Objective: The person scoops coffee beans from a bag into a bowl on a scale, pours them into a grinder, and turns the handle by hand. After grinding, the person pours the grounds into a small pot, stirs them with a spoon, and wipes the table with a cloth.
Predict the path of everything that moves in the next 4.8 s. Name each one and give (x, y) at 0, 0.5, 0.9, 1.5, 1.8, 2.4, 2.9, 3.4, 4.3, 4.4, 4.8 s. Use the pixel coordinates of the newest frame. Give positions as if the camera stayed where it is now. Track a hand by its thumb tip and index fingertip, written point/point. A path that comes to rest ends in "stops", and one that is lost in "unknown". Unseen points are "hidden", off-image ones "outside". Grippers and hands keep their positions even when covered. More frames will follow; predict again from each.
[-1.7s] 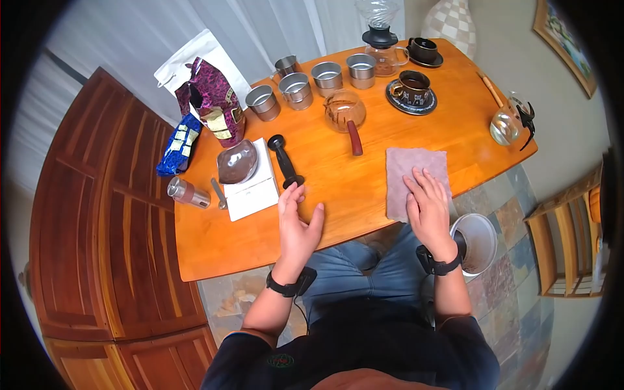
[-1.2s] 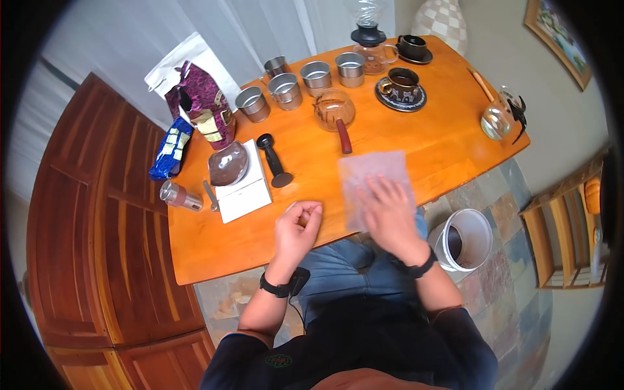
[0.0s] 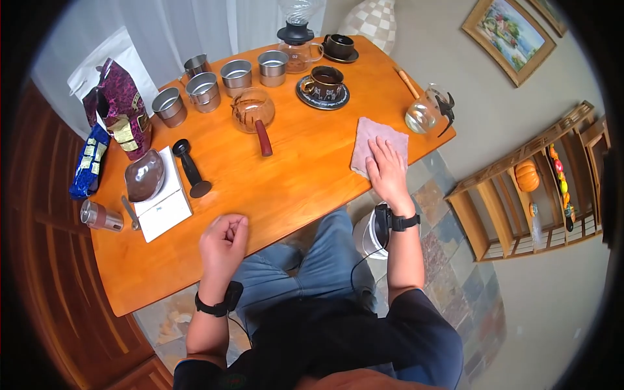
pink cloth: (379, 149) (382, 138) (377, 143) (355, 154) (348, 159) (323, 176) (294, 191) (254, 204) (248, 212) stops
right hand: (371, 159)/(374, 142) (373, 148)/(375, 131) (366, 155)/(370, 136) (343, 172)/(347, 149) (336, 178)/(338, 153) (311, 198)/(309, 171) (283, 221)/(279, 191) (247, 247)/(239, 220) (316, 164)/(315, 174) stops

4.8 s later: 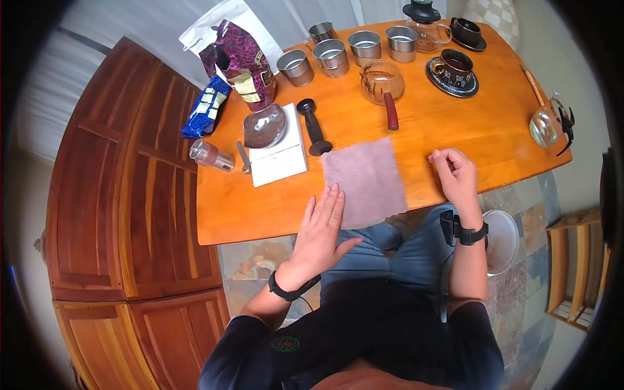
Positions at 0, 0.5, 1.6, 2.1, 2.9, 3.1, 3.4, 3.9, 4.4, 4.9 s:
pink cloth: (364, 182) (352, 189) (264, 212) (240, 203) (211, 193) (211, 191) (207, 174) (211, 145) (212, 145) (210, 169)
left hand: (359, 239)/(343, 192) (339, 237)/(325, 202) (272, 222)/(250, 200) unknown

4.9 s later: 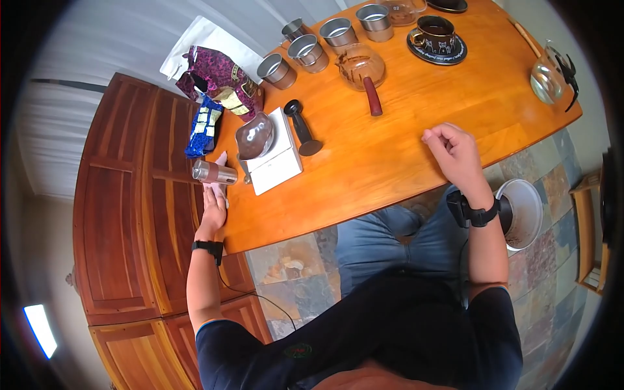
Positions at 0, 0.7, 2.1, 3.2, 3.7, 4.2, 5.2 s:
pink cloth: (217, 183) (224, 216) (338, 187) (369, 169) (389, 161) (394, 160) (481, 130)
left hand: (219, 194)/(209, 186) (231, 235)/(217, 224) (349, 207)/(327, 182) (294, 181)/(294, 189) (297, 183)/(294, 191) stops
right hand: (427, 134)/(433, 140) (426, 137)/(431, 141) (427, 137)/(433, 142) (353, 185)/(362, 145) (365, 185)/(372, 144) (361, 190)/(366, 149) (452, 142)/(463, 109)

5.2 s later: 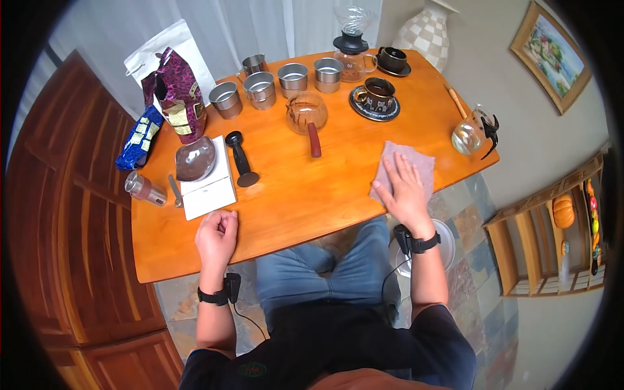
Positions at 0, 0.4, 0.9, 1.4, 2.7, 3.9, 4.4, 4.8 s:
pink cloth: (404, 175) (387, 184) (388, 179) (385, 183) (387, 153) (390, 143) (381, 160) (359, 181)
right hand: (378, 184)/(390, 158) (368, 193)/(380, 164) (369, 187)/(383, 157) (367, 197)/(378, 163) (377, 166)/(377, 140) (390, 160)/(381, 135) (379, 179)/(373, 155) (351, 203)/(352, 178)

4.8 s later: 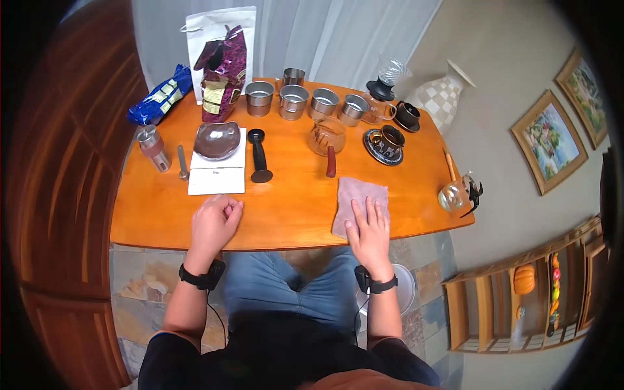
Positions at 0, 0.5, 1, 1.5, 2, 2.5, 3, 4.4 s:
pink cloth: (361, 208) (348, 207) (337, 205) (338, 205) (340, 206) (336, 200) (302, 200) (311, 203)
left hand: (239, 205)/(232, 211) (241, 202)/(235, 206) (239, 200)/(233, 204) (240, 198)/(232, 204) (309, 222)/(304, 221) (353, 228)/(349, 199) (320, 228)/(316, 197) (353, 258)/(350, 215)
right hand: (348, 225)/(355, 203) (338, 224)/(344, 204) (327, 224)/(338, 199) (330, 229)/(340, 204) (340, 228)/(342, 210) (373, 198)/(366, 204) (374, 199)/(368, 210) (371, 202)/(367, 213)

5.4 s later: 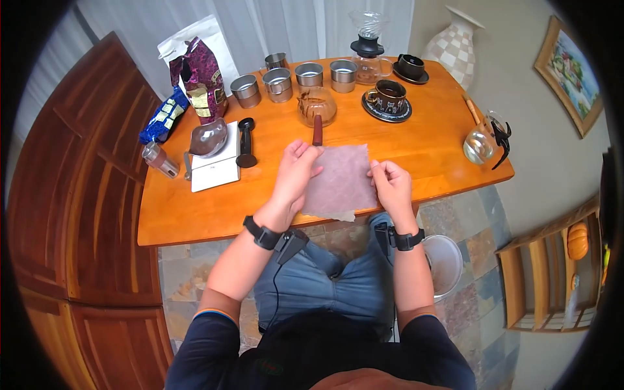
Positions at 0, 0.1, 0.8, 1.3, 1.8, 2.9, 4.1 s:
pink cloth: (338, 181) (338, 181) (338, 181) (338, 181) (338, 181) (338, 181) (363, 145)
glass pot with red handle: (316, 108) (317, 108) (303, 113) stops
left hand: (317, 146)/(309, 142) (321, 139)/(318, 139) (303, 135)/(311, 138) (254, 163)/(252, 145) (241, 159)/(249, 147) (222, 176)/(221, 168) (166, 198)/(165, 205)
right hand: (373, 162)/(371, 178) (372, 162)/(370, 177) (374, 161)/(371, 176) (372, 164)/(370, 178) (372, 162)/(371, 176) (372, 163)/(371, 176) (359, 165)/(356, 142)

